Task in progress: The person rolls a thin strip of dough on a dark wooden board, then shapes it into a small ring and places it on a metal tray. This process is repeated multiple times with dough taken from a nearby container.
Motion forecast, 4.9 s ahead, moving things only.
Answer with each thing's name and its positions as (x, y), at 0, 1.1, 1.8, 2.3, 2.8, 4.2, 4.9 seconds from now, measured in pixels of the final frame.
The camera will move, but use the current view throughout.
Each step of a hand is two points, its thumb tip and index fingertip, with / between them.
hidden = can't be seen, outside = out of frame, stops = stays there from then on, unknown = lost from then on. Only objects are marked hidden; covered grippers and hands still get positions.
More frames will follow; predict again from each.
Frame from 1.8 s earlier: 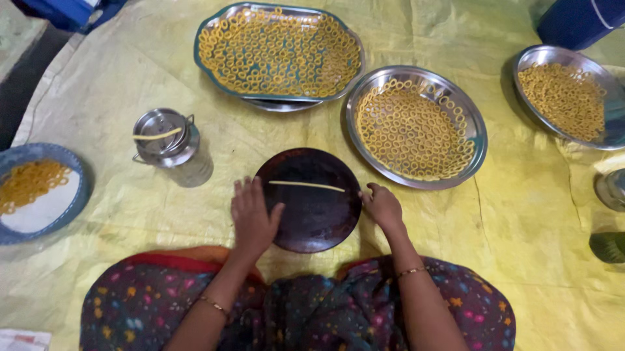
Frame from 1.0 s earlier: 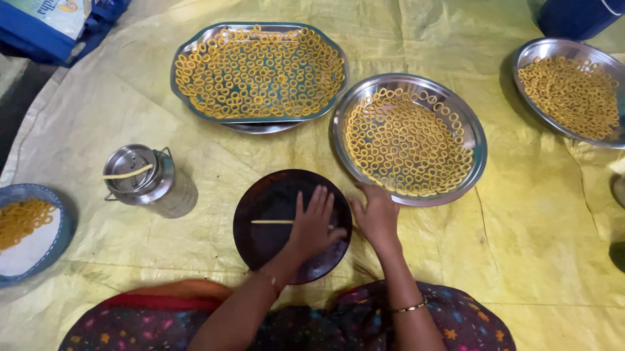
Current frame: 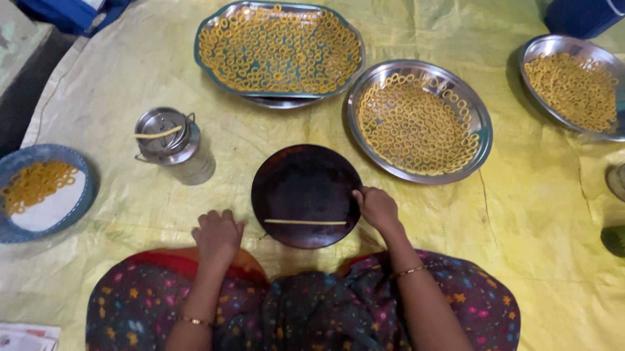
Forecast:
thin dough strip: (306, 222) (309, 204) (323, 202) (322, 201) (313, 197) (310, 217) (283, 217)
left hand: (242, 222)/(230, 217) (273, 212)/(271, 204) (317, 199)/(305, 169) (321, 205)/(314, 172) (312, 182)/(298, 152) (337, 233)/(333, 196) (355, 208)/(357, 172)
right hand: (355, 193)/(360, 197) (348, 208)/(350, 202) (349, 186)/(353, 177) (348, 183)/(351, 174) (347, 183)/(350, 176) (345, 180)/(349, 173) (339, 188)/(338, 166)

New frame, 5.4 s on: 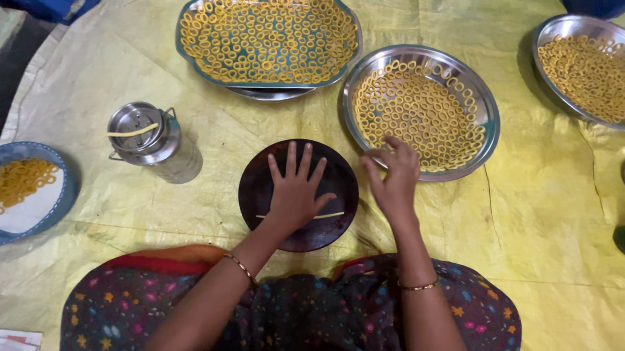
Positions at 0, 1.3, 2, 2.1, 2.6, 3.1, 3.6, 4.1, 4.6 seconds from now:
thin dough strip: (311, 217) (290, 196) (299, 204) (299, 194) (306, 219) (299, 193) (294, 203) (291, 192) (298, 203)
left hand: (336, 197)/(326, 160) (352, 172)/(339, 140) (335, 207)/(324, 171) (328, 177)/(312, 146) (315, 235)/(305, 195) (286, 164)/(269, 138) (262, 211)/(252, 189) (302, 215)/(283, 181) (304, 238)/(287, 200)
right hand: (365, 161)/(368, 155) (364, 162)/(371, 155) (349, 174)/(356, 163) (348, 172)/(355, 163) (338, 175)/(344, 165) (340, 178)/(347, 169) (341, 196)/(346, 187) (340, 203)/(346, 192) (338, 198)/(345, 184)

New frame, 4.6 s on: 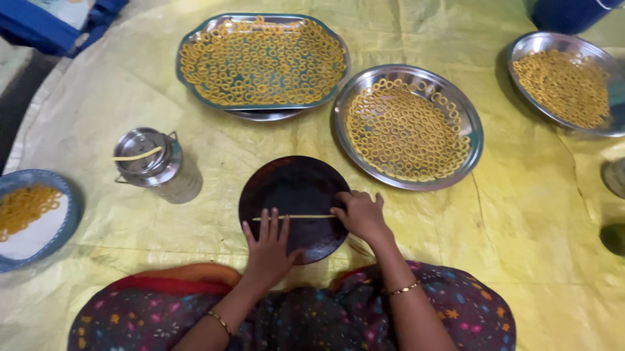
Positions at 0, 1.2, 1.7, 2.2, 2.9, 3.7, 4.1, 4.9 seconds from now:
left hand: (302, 251)/(285, 215) (294, 236)/(276, 203) (278, 196)/(253, 172) (291, 235)/(280, 198) (308, 194)/(292, 163) (326, 215)/(315, 183) (329, 217)/(318, 184) (347, 199)/(336, 174)
right hand: (332, 211)/(338, 197) (332, 205)/(340, 182) (331, 206)/(339, 185) (330, 207)/(337, 188) (332, 204)/(340, 185) (338, 197)/(347, 181) stops

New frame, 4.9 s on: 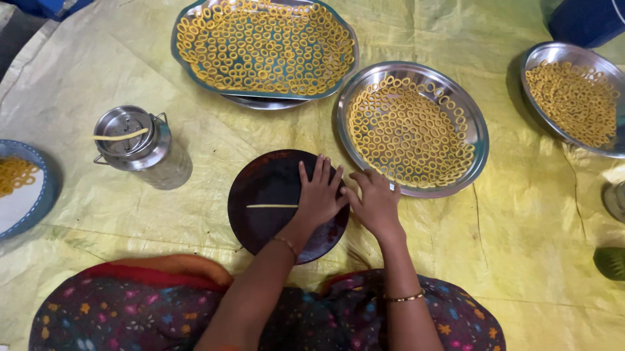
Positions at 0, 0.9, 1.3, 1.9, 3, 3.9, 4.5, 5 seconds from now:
thin dough strip: (285, 206) (296, 206) (308, 201) (305, 199) (296, 208) (305, 197) (302, 193) (308, 194)
left hand: (349, 195)/(340, 167) (284, 182)/(266, 153) (302, 196)/(294, 162) (303, 187)/(283, 153) (292, 329)/(279, 308) (295, 214)/(289, 205) (304, 203)/(302, 194) (310, 198)/(310, 185)
right hand: (344, 191)/(354, 176) (342, 196)/(352, 182) (341, 196)/(351, 182) (343, 195)/(354, 181) (343, 230)/(348, 210) (339, 204)/(339, 189) (341, 195)/(342, 188) (348, 208)/(348, 197)

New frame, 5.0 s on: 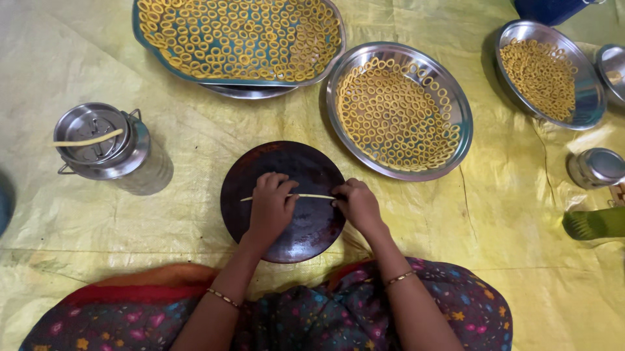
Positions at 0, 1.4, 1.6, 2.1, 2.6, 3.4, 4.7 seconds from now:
thin dough strip: (298, 195) (310, 190) (309, 192) (309, 199) (304, 198) (290, 199) (308, 198)
left hand: (296, 197)/(295, 184) (305, 195)/(309, 192) (307, 195)/(309, 193) (309, 198)/(312, 196) (302, 196)/(303, 200) (296, 206)/(290, 194) (305, 199)/(302, 196)
right hand: (335, 203)/(334, 192) (318, 197)/(317, 188) (317, 197)/(315, 187) (317, 192)/(318, 177) (314, 200)/(309, 186) (314, 194)/(312, 188) (313, 201)/(310, 183)

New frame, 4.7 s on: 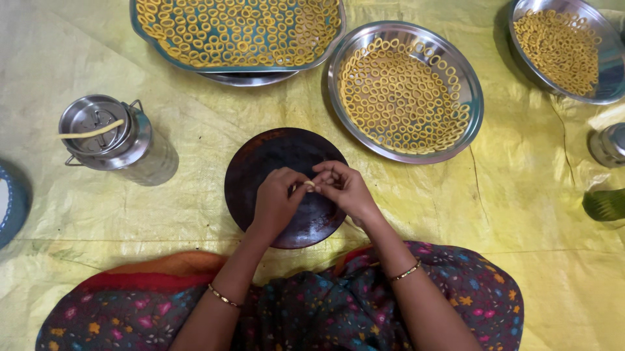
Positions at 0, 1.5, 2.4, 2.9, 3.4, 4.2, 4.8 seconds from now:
thin dough strip: (310, 184) (289, 183) (286, 203) (289, 188) (287, 190) (290, 187) (289, 194)
left hand: (308, 186)/(305, 183) (282, 184)/(291, 177) (275, 197)/(282, 199) (282, 195)/(290, 195) (281, 197)/(285, 198) (291, 205)/(290, 197) (283, 211)/(280, 202)
right hand: (317, 187)/(313, 170) (308, 191)/(308, 181) (305, 203)/(307, 192) (304, 205)/(307, 194) (304, 206)/(305, 192) (358, 176)/(370, 147) (369, 173)/(370, 147)

